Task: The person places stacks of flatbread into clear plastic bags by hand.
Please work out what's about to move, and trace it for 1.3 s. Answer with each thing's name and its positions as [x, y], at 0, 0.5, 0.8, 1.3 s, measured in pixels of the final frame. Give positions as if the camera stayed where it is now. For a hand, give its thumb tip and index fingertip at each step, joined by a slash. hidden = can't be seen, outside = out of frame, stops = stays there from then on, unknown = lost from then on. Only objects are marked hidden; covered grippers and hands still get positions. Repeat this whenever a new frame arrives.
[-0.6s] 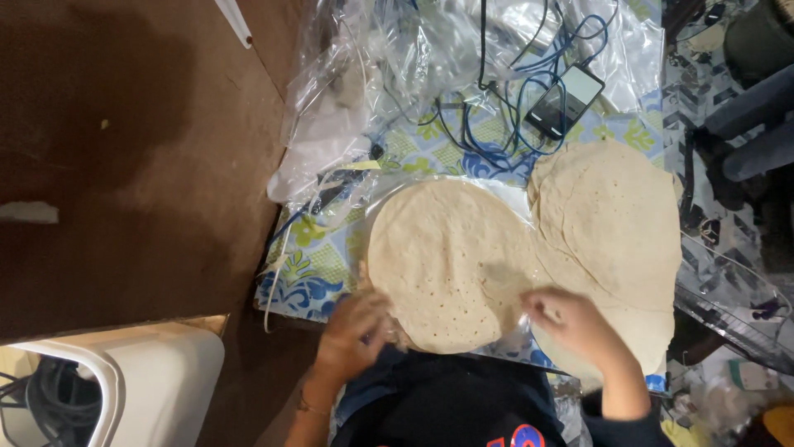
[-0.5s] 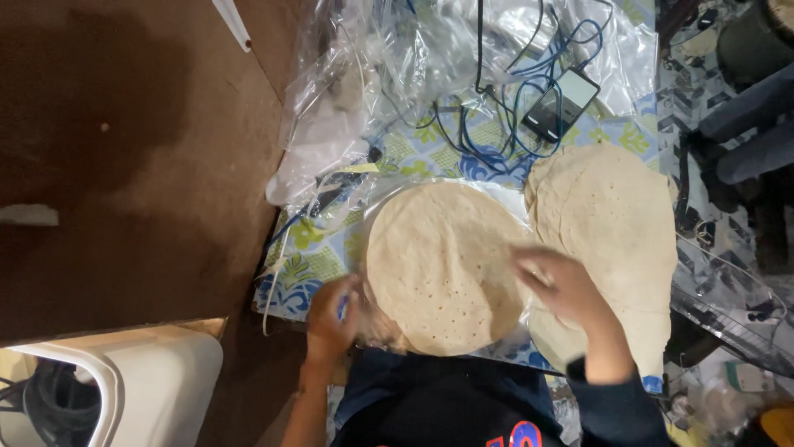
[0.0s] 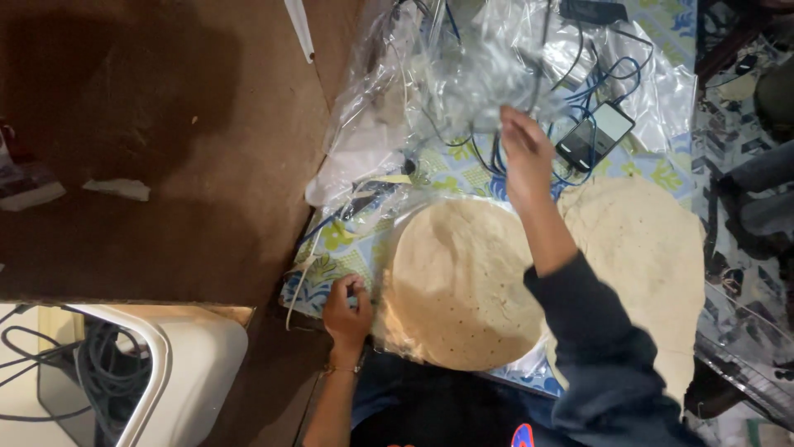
clear plastic bag: [486, 82] [483, 285] [516, 338] [495, 338]
left hand: [357, 283]/[357, 277] [423, 298]/[415, 266] [458, 336]/[442, 281] [510, 375]/[500, 347]
right hand: [506, 132]/[510, 115] [562, 292]/[548, 273] [567, 390]/[547, 359] [506, 348]/[532, 357]

